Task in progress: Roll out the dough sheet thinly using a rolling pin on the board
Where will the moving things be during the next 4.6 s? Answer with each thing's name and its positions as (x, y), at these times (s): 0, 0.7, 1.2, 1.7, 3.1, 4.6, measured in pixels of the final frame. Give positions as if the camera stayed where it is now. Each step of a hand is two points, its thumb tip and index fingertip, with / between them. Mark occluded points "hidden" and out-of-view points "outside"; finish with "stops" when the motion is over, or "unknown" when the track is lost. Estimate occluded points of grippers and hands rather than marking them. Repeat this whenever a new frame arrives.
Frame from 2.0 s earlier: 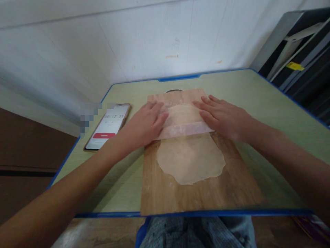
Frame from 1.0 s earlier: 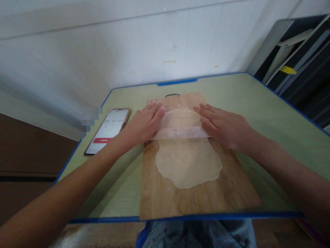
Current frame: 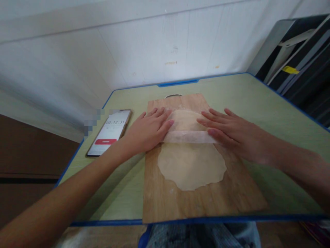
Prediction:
floured wooden rolling pin: (186, 137) (186, 145) (184, 154) (188, 149) (171, 156) (183, 149)
left hand: (170, 120)/(171, 112) (167, 126)/(171, 114) (160, 134)/(165, 122) (171, 120)/(174, 109) (157, 129)/(165, 116) (145, 164)/(147, 163)
right hand: (208, 131)/(196, 121) (209, 161)/(203, 135) (203, 190)/(204, 151) (209, 175)/(205, 147) (184, 217)/(177, 176) (220, 148)/(210, 138)

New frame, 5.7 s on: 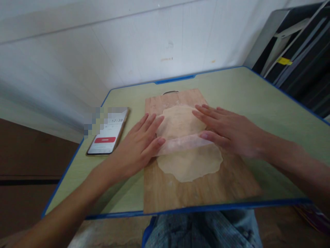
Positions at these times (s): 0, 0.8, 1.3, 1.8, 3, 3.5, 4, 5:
floured wooden rolling pin: (181, 144) (185, 153) (192, 162) (191, 167) (187, 159) (198, 182) (202, 174) (196, 145)
left hand: (166, 140)/(164, 120) (173, 173)/(167, 131) (184, 210)/(173, 143) (187, 227)/(168, 151) (182, 164)/(156, 135) (169, 193)/(169, 164) (175, 210)/(182, 184) (217, 192)/(230, 176)
right hand: (198, 135)/(192, 114) (201, 146)/(194, 120) (210, 164)/(201, 128) (214, 183)/(210, 134) (208, 158)/(207, 134) (239, 189)/(220, 168) (220, 128)/(223, 143) (164, 118)/(159, 103)

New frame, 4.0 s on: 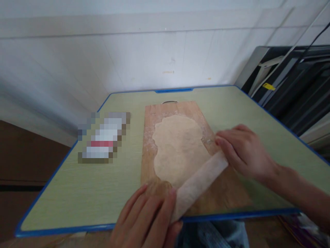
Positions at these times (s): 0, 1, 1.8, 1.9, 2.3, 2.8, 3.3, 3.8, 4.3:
floured wooden rolling pin: (199, 183) (193, 154) (202, 159) (210, 159) (198, 158) (221, 163) (206, 163) (209, 165) (224, 168)
left hand: (171, 220)/(180, 192) (212, 201)/(224, 185) unknown
right hand: (215, 139)/(217, 153) (163, 126)/(160, 112) (168, 132)/(163, 118) (182, 130)/(176, 120) (160, 130)/(157, 117) (190, 127)/(184, 115) (160, 141)/(155, 122) (158, 139)/(155, 121) (187, 133)/(179, 120)

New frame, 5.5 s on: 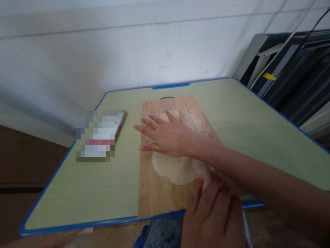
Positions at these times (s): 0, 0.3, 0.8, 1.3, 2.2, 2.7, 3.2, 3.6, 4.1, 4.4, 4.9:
floured wooden rolling pin: (200, 164) (220, 163) (200, 161) (222, 162) (210, 164) (221, 166) (201, 166) (221, 165) (205, 165) (212, 156) (172, 160)
left hand: (240, 210)/(238, 198) (266, 214)/(268, 216) (235, 210)/(240, 202) (262, 217)/(262, 219) (246, 210)/(253, 218) (269, 216)/(270, 225) (246, 209)/(245, 210) (267, 214)/(271, 229) (255, 213)/(252, 214) (233, 210)/(235, 202) (127, 192)/(145, 183)
right hand: (139, 148)/(135, 125) (178, 130)/(173, 114) (141, 139)/(139, 116) (189, 120)/(181, 114) (161, 134)/(158, 121) (182, 131)/(175, 123) (143, 146)/(143, 127) (192, 128)/(182, 114) (157, 139)/(153, 119) (202, 128)/(190, 126) (208, 161)/(192, 143)

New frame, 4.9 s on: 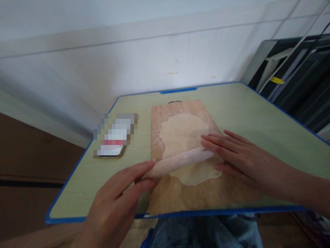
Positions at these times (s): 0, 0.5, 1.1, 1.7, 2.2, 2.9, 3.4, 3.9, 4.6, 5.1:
floured wooden rolling pin: (181, 161) (182, 141) (180, 125) (176, 127) (175, 131) (178, 121) (178, 137) (175, 121) (176, 118) (172, 130)
left hand: (139, 187)/(156, 181) (169, 140)/(165, 136) (165, 116)/(167, 113) (167, 109)/(165, 106) (165, 121)/(166, 115) (168, 96)/(166, 103) (169, 126)/(168, 120) (171, 98)/(166, 109) (170, 92)/(166, 101) (166, 121)/(164, 122)
right hand: (217, 162)/(200, 145) (193, 138)/(186, 121) (189, 113)/(185, 110) (187, 117)/(185, 109) (186, 126)/(185, 117) (188, 101)/(189, 105) (185, 139)/(184, 122) (187, 110)/(187, 111) (185, 102)/(184, 108) (179, 133)/(181, 120)

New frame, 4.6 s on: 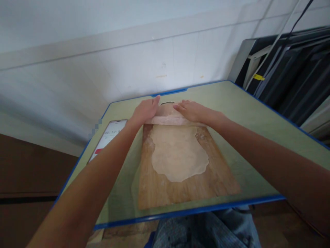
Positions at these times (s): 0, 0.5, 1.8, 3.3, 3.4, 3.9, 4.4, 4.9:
floured wooden rolling pin: (167, 121) (163, 133) (166, 123) (167, 117) (169, 123) (156, 122) (158, 128) (157, 124)
left hand: (159, 96)/(157, 105) (155, 125)/(156, 125) (170, 112)/(172, 114) (176, 106)/(172, 104) (175, 108)/(174, 114) (166, 119)/(161, 112) (177, 134)/(170, 123) (159, 132)/(156, 120)
right hand: (173, 105)/(175, 110) (169, 136)/(171, 123) (173, 117)/(171, 119) (177, 99)/(179, 104) (180, 112)/(180, 114) (160, 104)/(158, 98) (175, 117)/(171, 112) (156, 103)/(155, 100)

